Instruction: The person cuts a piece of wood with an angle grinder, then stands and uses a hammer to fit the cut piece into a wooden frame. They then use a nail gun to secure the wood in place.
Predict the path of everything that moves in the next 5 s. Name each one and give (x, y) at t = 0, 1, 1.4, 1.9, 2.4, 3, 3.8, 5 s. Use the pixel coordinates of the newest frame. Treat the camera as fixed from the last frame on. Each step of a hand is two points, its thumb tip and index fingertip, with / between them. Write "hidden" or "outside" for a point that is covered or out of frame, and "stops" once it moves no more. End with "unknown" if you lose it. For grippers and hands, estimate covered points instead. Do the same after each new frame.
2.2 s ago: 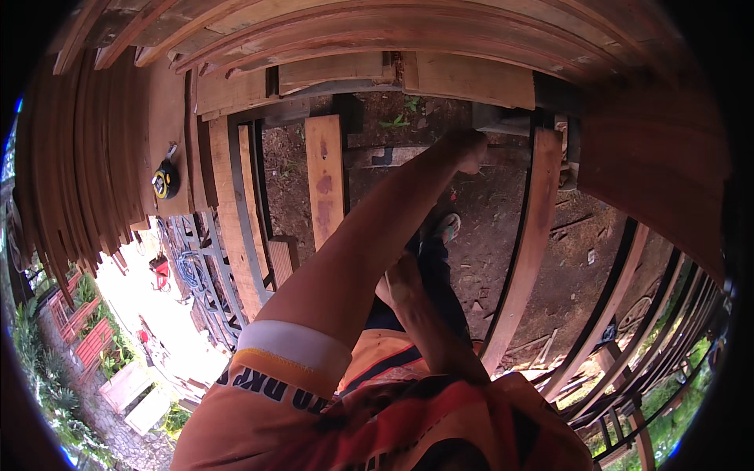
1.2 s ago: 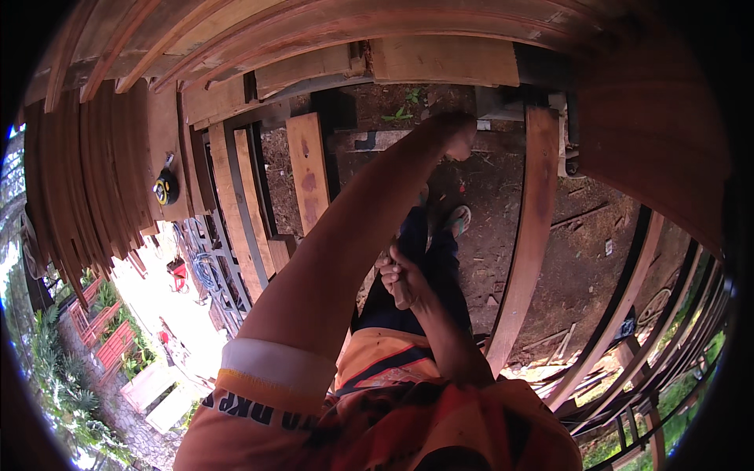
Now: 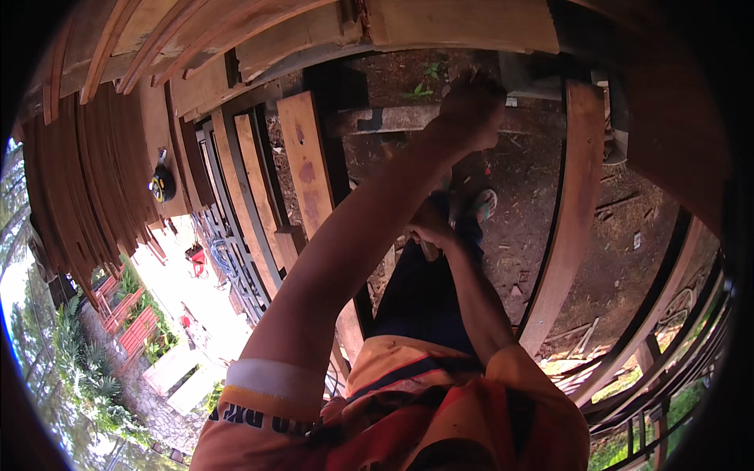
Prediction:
wooden-handled hatchet: (422, 233) (410, 228) (424, 204) (509, 189) (483, 216) (450, 206) (401, 192) (354, 126)
short grey metal bar: (438, 119) (439, 110) (442, 122) (459, 107) (463, 111) (431, 108) (431, 108) (472, 70)
left hand: (488, 128)/(494, 104) (492, 118)/(503, 90) (493, 139)/(499, 93) (431, 124)/(433, 110) (440, 128)/(437, 111) (490, 199)/(472, 197) (495, 172)/(483, 152) (499, 40)/(494, 56)
right hand: (397, 223)/(395, 211) (385, 224)/(383, 217) (407, 224)/(409, 224) (516, 196)/(509, 209) (475, 231)/(473, 240) (523, 237)/(524, 212) (453, 176)/(434, 159) (358, 89)/(343, 127)

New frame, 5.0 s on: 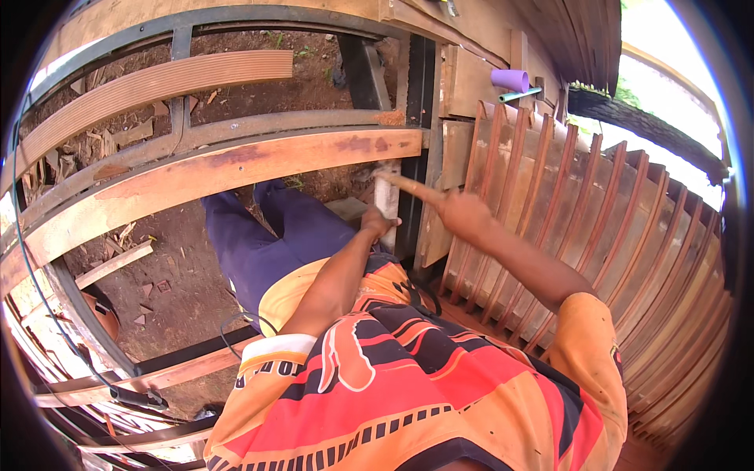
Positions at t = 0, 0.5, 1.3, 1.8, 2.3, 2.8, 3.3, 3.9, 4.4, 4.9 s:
wooden-handled hatchet: (416, 188) (372, 194) (355, 200) (355, 213) (415, 187) (395, 253) (288, 253) (287, 166) (287, 166) (279, 165)
short grey metal bar: (385, 210) (384, 189) (382, 184) (387, 191) (390, 204) (398, 210) (398, 210) (375, 196) stops
left hand: (397, 219)/(377, 211) (399, 219)/(375, 206) (395, 218)/(374, 204) (392, 215)/(371, 200) (395, 221)/(372, 206) (333, 221)/(331, 218) (371, 236)/(393, 221) (359, 207)/(384, 202) stops
right hand: (445, 208)/(415, 181) (422, 220)/(392, 199) (423, 226)/(388, 209) (424, 223)/(389, 207) (439, 218)/(422, 194) (396, 305)/(389, 294) (266, 262)/(259, 266) (295, 150)/(294, 148) (282, 160)/(277, 155) (293, 155)/(289, 155)

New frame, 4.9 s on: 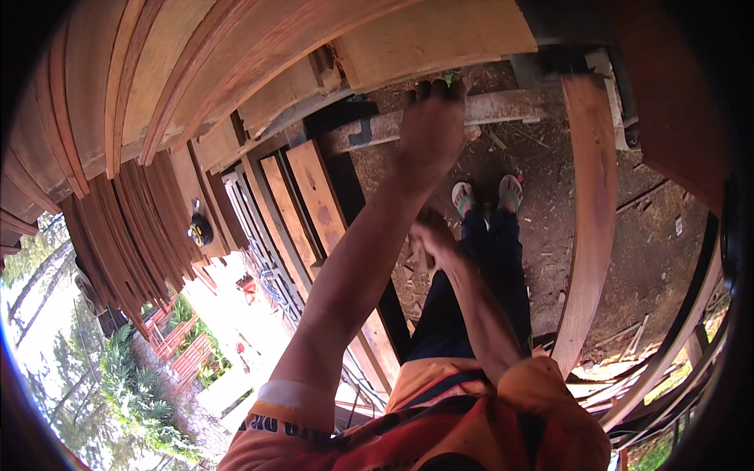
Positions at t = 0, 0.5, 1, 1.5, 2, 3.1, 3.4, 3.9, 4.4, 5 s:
wooden-handled hatchet: (421, 233) (426, 218) (427, 235) (431, 244) (447, 219) (536, 169) (539, 168) (540, 182) (545, 173) (552, 182)
left hand: (470, 130)/(459, 91) (472, 133)/(460, 97) (463, 119)/(460, 100) (463, 111)/(463, 97) (472, 129)/(459, 93) (458, 129)/(436, 105) (457, 136)/(436, 110) stops
right hand: (410, 218)/(413, 218) (408, 233)/(408, 223) (405, 240)/(403, 229) (403, 234)/(401, 225) (436, 241)/(436, 236) (508, 198)/(514, 203) (512, 193)/(518, 199) (513, 206)/(521, 213) (516, 201)/(524, 210) (520, 208)/(525, 218)

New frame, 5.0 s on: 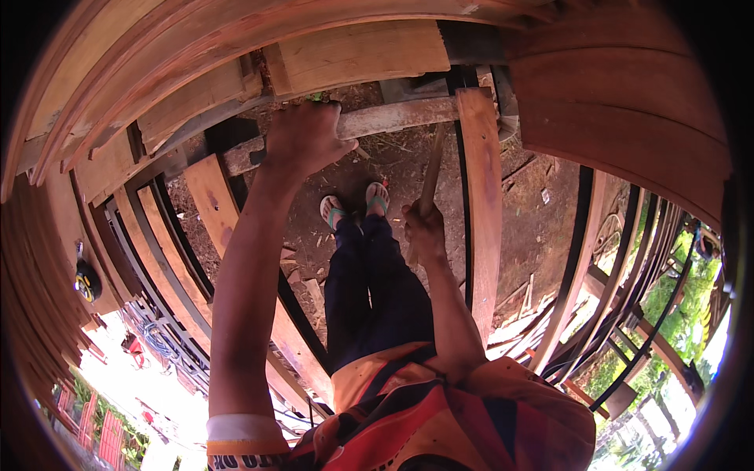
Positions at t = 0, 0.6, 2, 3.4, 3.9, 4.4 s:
wooden-handled hatchet: (431, 177) (429, 181) (352, 229) (397, 242) (485, 239) (472, 226)
left hand: (349, 146)/(325, 120) (360, 142)/(338, 112) (252, 197)/(194, 206) (290, 192)/(221, 181) (366, 126)/(347, 95) (353, 138)/(327, 112)
right hand: (405, 205)/(411, 212) (402, 210)/(409, 215) (362, 262)/(366, 256) (413, 291)/(423, 269) (479, 283)/(489, 263) (521, 252)/(503, 223)

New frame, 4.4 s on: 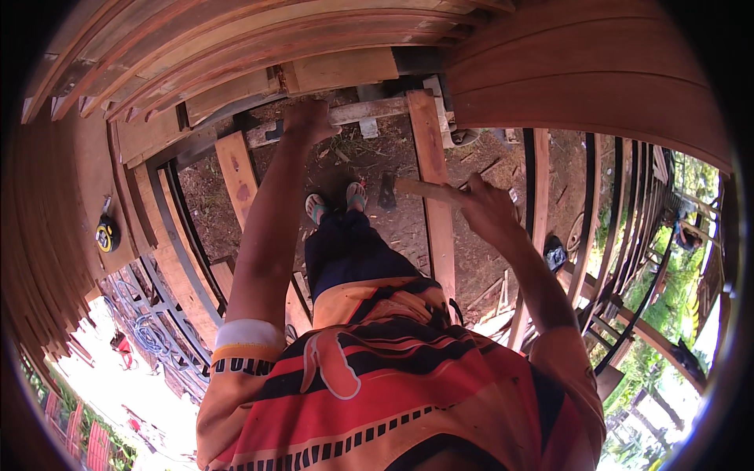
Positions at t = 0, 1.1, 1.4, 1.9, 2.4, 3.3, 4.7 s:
wooden-handled hatchet: (426, 191) (428, 124) (433, 178) (372, 180) (377, 166) (192, 201) (93, 167)
short grey metal bar: (333, 115) (338, 117) (342, 114) (329, 118) (334, 119) (368, 195) hidden
left hand: (338, 131)/(319, 112) (345, 131)/(330, 114) (345, 131)/(331, 112) (345, 138)/(327, 117) (341, 138)/(326, 121) (288, 306)/(276, 306) (454, 340)/(432, 339)
right hand: (467, 209)/(450, 187) (458, 124)/(447, 121) (462, 195)/(454, 185) (359, 197)/(362, 200) (363, 185)/(365, 182) (257, 199)/(247, 183) (331, 391)/(328, 399)

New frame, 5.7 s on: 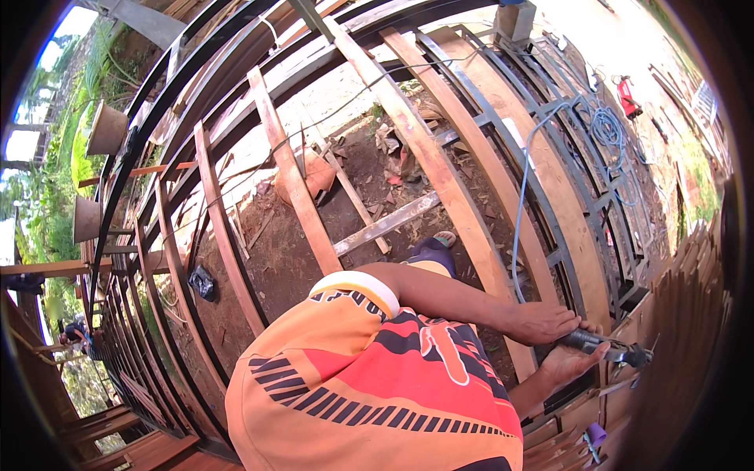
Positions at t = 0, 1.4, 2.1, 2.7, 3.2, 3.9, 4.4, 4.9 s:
black welding electrode holder with blue cable: (603, 347) (647, 323) (634, 273) (616, 277) (604, 311) (596, 288) (654, 245) (607, 311)
red and black box of welding electrodes: hidden (510, 183) (516, 185) (525, 188) (529, 180) (580, 113) (585, 179) (536, 239)
left hand: (551, 341)/(570, 325) (499, 139)/(494, 139) (511, 148)/(498, 145) (548, 170)/(548, 158) (555, 169)/(554, 158) (580, 99)/(576, 91) (517, 91)/(512, 94) (458, 167)/(476, 175)
right hand: (607, 347)/(599, 324) (623, 304)/(632, 328) (604, 264)/(619, 275) (587, 267)/(607, 281) (577, 297)/(589, 309) (599, 292)/(591, 281) (652, 279)/(643, 218) (611, 336)/(615, 290)

